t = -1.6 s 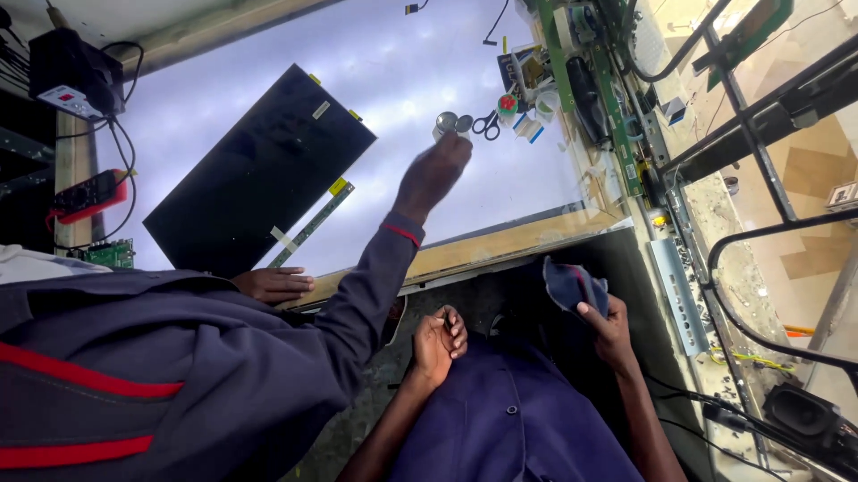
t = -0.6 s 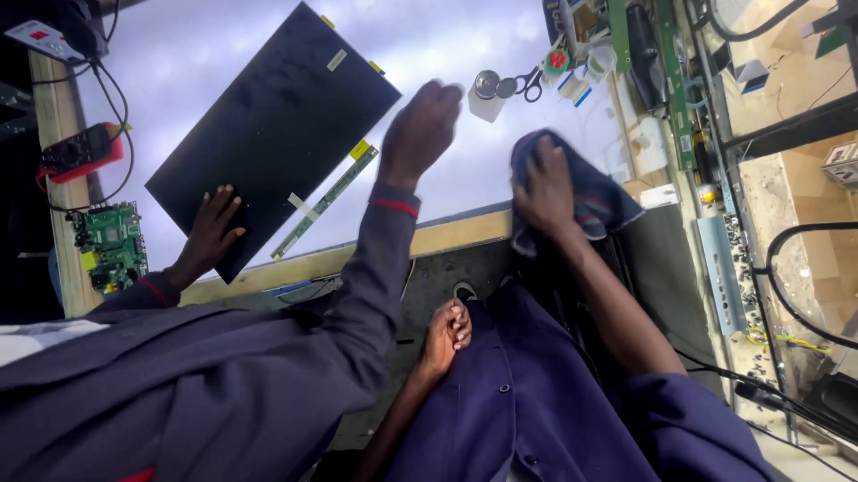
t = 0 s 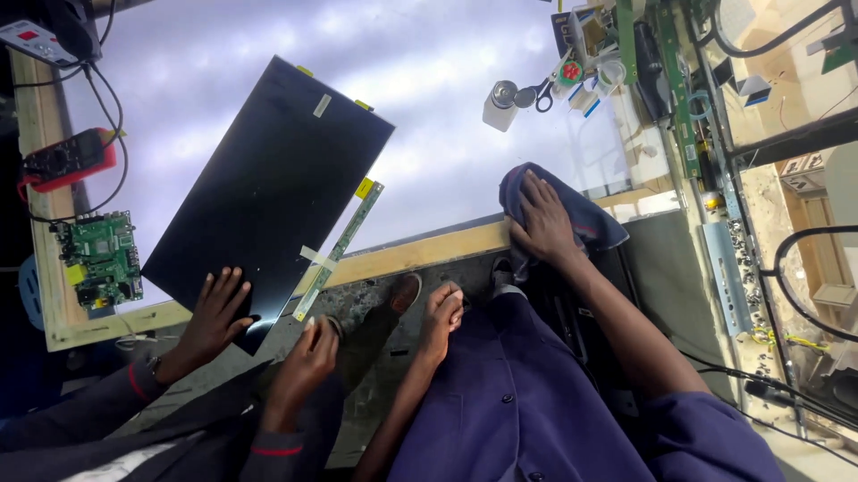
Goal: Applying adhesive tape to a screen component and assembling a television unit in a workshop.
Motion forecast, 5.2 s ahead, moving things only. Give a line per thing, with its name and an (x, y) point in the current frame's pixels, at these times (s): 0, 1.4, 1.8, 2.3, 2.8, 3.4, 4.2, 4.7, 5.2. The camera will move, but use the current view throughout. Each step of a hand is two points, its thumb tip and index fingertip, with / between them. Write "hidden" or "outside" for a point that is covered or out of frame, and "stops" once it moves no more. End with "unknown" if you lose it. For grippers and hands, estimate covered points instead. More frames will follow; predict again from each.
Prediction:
dark blue cloth: (563, 214) (545, 173) (570, 206) (575, 155) (580, 203) (621, 184) (590, 211) (518, 261) (562, 291)
small yellow-edged film chip: hidden (414, 226) (434, 221) (441, 217) (441, 216) (441, 214) (443, 216) hidden hidden
left hand: (462, 291)/(458, 304) (424, 215)/(425, 213) (441, 213)/(438, 207) (447, 209)/(445, 201) (447, 210)/(446, 201) (447, 212)/(446, 203) (448, 216)/(448, 207) (436, 246)/(434, 238) (425, 337)/(427, 334)
right hand: (503, 223)/(513, 194) (487, 179)/(498, 157) (522, 202)/(536, 176) (516, 147)/(528, 126) (528, 194)/(538, 170) (566, 174)/(585, 148) (540, 213)/(555, 186) (484, 292)/(477, 272) (576, 285)/(569, 279)

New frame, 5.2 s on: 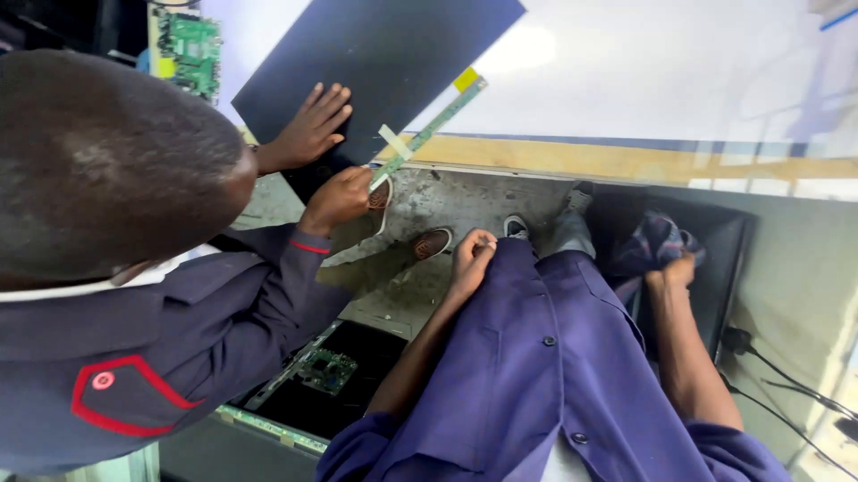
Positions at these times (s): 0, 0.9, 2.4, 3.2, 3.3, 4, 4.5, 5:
small yellow-edged film chip: hidden hidden (722, 116) (728, 95) (721, 98) (685, 111) (678, 117) (707, 97)
left hand: (492, 243)/(494, 241) (509, 249)/(511, 247) (856, 62)/outside outside/(843, 21) (856, 31)/(839, 20) (789, 42)/(802, 25) (755, 53)/(767, 44) (693, 100)/(708, 94)
right hand: (675, 243)/(668, 234) (598, 203)/(588, 204) outside (831, 45)/(825, 45) (819, 46)/(814, 47) (774, 59)/(767, 59) (741, 64)/(742, 65) (755, 113)/(748, 114)

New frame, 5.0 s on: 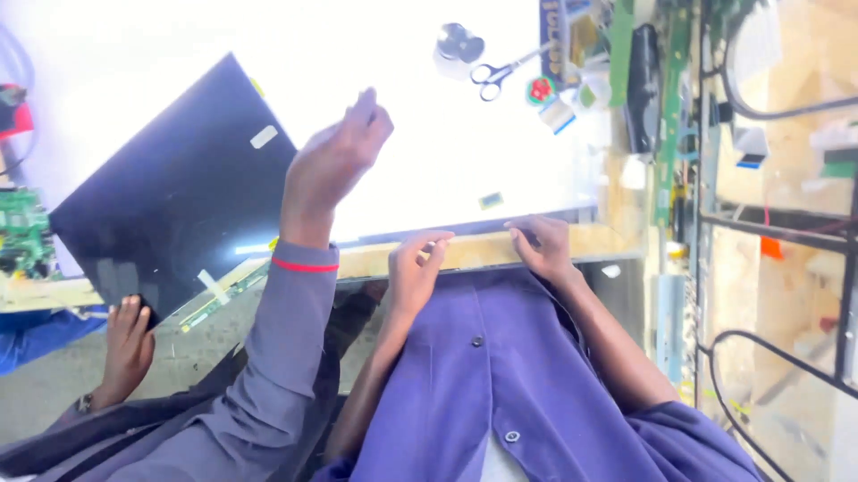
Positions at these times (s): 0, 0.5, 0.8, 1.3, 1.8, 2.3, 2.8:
black television unit: hidden (579, 329) (579, 329) (579, 329) (579, 326) (566, 304) (558, 291)
left hand: (442, 244)/(453, 236) (487, 252)/(496, 248) (482, 280)/(493, 277) (489, 321)/(500, 320) (554, 291)/(554, 261) (515, 267)/(518, 265) (511, 268)/(509, 267)
right hand: (506, 229)/(503, 230) (503, 288)/(497, 292) (514, 322)/(505, 324) (560, 337)/(593, 326) (550, 328)/(569, 319) (515, 324)/(526, 315) (536, 275)/(537, 278)

